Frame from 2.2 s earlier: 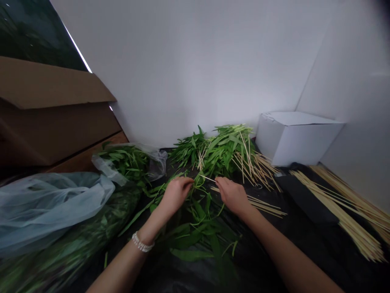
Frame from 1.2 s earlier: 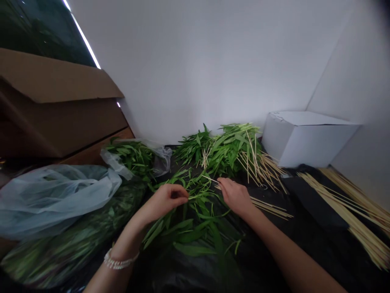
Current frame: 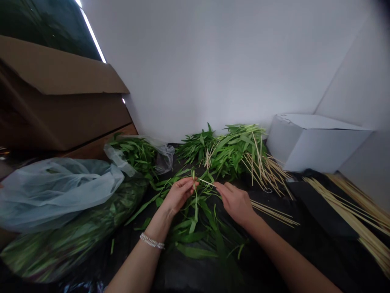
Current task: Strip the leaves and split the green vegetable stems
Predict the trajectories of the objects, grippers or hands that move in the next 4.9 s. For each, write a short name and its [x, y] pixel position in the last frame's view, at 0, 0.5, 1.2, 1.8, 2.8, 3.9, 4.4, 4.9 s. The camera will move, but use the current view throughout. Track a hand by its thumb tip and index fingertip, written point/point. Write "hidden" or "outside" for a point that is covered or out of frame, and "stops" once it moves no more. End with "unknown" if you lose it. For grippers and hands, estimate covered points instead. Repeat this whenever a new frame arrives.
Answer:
thin bamboo skewer: [211, 184] [210, 187] [210, 188] [210, 191] [222, 178] [212, 187] stops
leafy green stem: [196, 205] [197, 206] [197, 207] [202, 211] [219, 203] [209, 209] stops
leafy green stem: hidden hidden hidden hidden [200, 208] [191, 205] stops
left hand: [196, 183]/[197, 180] [197, 184]/[198, 181] [198, 185]/[198, 182] [205, 191]/[206, 190] [207, 190]/[204, 192] [199, 184]/[199, 181] [199, 185]/[198, 183] [201, 185]/[198, 184]
right hand: [221, 191]/[214, 184] [221, 193]/[212, 186] [220, 193]/[211, 187] [215, 196]/[210, 193] [228, 185]/[223, 182] [221, 193]/[214, 187] stops

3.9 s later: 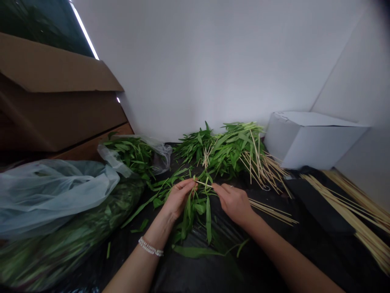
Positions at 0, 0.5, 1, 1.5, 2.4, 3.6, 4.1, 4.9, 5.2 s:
thin bamboo skewer: [210, 186] [209, 187] [209, 188] [209, 188] [209, 187] [221, 176] [224, 173] [223, 175] [213, 182]
leafy green stem: [208, 208] [208, 208] [209, 208] [209, 208] [208, 208] [217, 204] [224, 201] [220, 204] [210, 206]
leafy green stem: [190, 205] [189, 207] [190, 207] [193, 207] [193, 206] [207, 198] [214, 196] [210, 195] [203, 194]
leafy green stem: hidden hidden hidden hidden hidden hidden [201, 198] [188, 186] [188, 169]
left hand: [197, 183]/[197, 180] [197, 184]/[196, 182] [199, 185]/[196, 184] [201, 187]/[198, 186] [199, 184]/[200, 183] [198, 182]/[204, 185] [199, 199]/[205, 197] [190, 183]/[188, 184] [187, 178]/[185, 179]
right hand: [219, 191]/[212, 186] [219, 193]/[211, 188] [219, 193]/[211, 188] [218, 194]/[210, 189] [216, 193]/[210, 189] [227, 185]/[221, 181] [232, 181]/[225, 177] [228, 182]/[223, 179] [221, 188]/[216, 186]

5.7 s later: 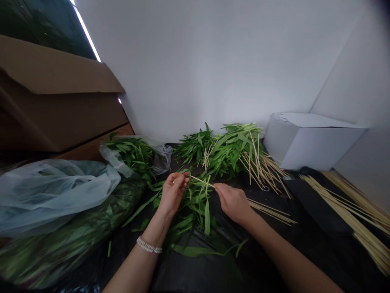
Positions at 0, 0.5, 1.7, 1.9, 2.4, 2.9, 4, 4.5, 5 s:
leafy green stem: [188, 181] [187, 182] [186, 187] [186, 187] [182, 194] [185, 192] stops
left hand: [185, 176]/[181, 176] [187, 178]/[186, 174] [190, 180]/[188, 175] stops

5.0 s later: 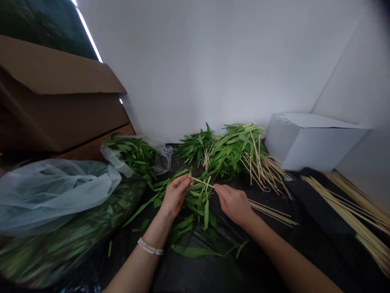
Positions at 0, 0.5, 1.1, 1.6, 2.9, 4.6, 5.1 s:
thin bamboo skewer: [211, 186] [211, 186] [211, 187] [211, 187] [211, 188] [232, 173] [226, 174]
leafy green stem: [207, 208] [207, 208] [206, 209] [206, 209] [206, 209] [256, 181] [231, 204]
leafy green stem: [199, 198] [199, 198] [199, 199] [199, 199] [198, 200] hidden [218, 197]
leafy green stem: [187, 190] [187, 191] [187, 191] [187, 191] [187, 192] [227, 167] [201, 170]
left hand: [192, 180]/[190, 176] [192, 180]/[189, 176] [192, 180]/[189, 177] [193, 181]/[191, 178] [193, 182]/[191, 180] [206, 196]/[214, 189] [205, 198]/[208, 199]
right hand: [218, 191]/[213, 188] [218, 192]/[213, 188] [218, 192]/[213, 189] [219, 193]/[212, 189] [218, 193]/[211, 189] [235, 179]/[228, 180] [228, 185]/[223, 181]

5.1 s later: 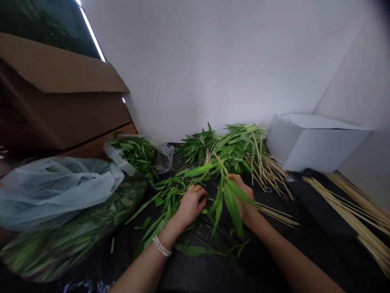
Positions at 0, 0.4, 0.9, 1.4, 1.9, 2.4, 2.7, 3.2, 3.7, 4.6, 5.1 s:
thin bamboo skewer: [227, 173] [221, 179] [213, 185] [213, 185] [212, 184] [211, 186] [212, 186] [212, 186] [220, 175] [225, 176] [223, 176]
leafy green stem: [232, 203] [220, 206] [206, 208] [206, 208] [205, 209] [204, 210] [204, 210] [204, 210] [216, 196] [210, 196] [210, 196]
leafy green stem: [219, 196] [211, 199] [200, 203] [200, 203] [199, 203] [199, 204] [198, 205] [198, 205] [206, 193] hidden hidden
leafy green stem: [203, 169] [193, 178] [180, 189] [180, 189] [179, 189] [184, 192] [184, 190] [184, 191] [192, 169] [194, 165] [194, 166]
short green stem: [205, 198] [189, 175] [188, 178] [189, 178] [189, 178] [190, 178] [190, 178] [192, 179] [200, 172] hidden hidden
left hand: [206, 198]/[209, 198] [191, 177]/[190, 172] [189, 176]/[188, 171] [190, 177]/[189, 173] [191, 177]/[190, 174] [190, 178]/[191, 175] [191, 178]/[189, 177] [193, 179]/[191, 179] [177, 172]/[179, 171] [181, 192]/[182, 191] [183, 195]/[184, 193]

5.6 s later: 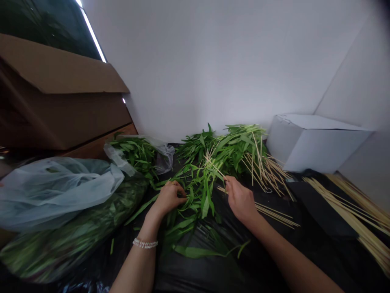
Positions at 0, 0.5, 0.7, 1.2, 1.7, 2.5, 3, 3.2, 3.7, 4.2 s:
thin bamboo skewer: [222, 175] [225, 175] [225, 175] [223, 176] [221, 178] [212, 186] stops
leafy green stem: [208, 195] [210, 195] [215, 200] [212, 200] [218, 207] [204, 213] stops
leafy green stem: [193, 167] [195, 166] [198, 168] [195, 170] [195, 179] hidden hidden hidden hidden hidden
leafy green stem: [184, 201] [178, 191] [179, 185] [180, 189] [180, 194] [182, 192] [182, 192] stops
left hand: [186, 199]/[185, 198] [179, 177]/[179, 174] [184, 179]/[182, 172] [184, 180]/[183, 168] [189, 182]/[189, 179] [186, 178]/[187, 175] [187, 178]/[187, 176] [187, 178]/[188, 176] [188, 180]/[189, 179] [189, 180]/[191, 180]
right hand: [228, 184]/[223, 179] [230, 183]/[224, 179] [231, 183]/[224, 179] [229, 185]/[223, 180] [228, 186]/[221, 182] [220, 193]/[212, 187] stops

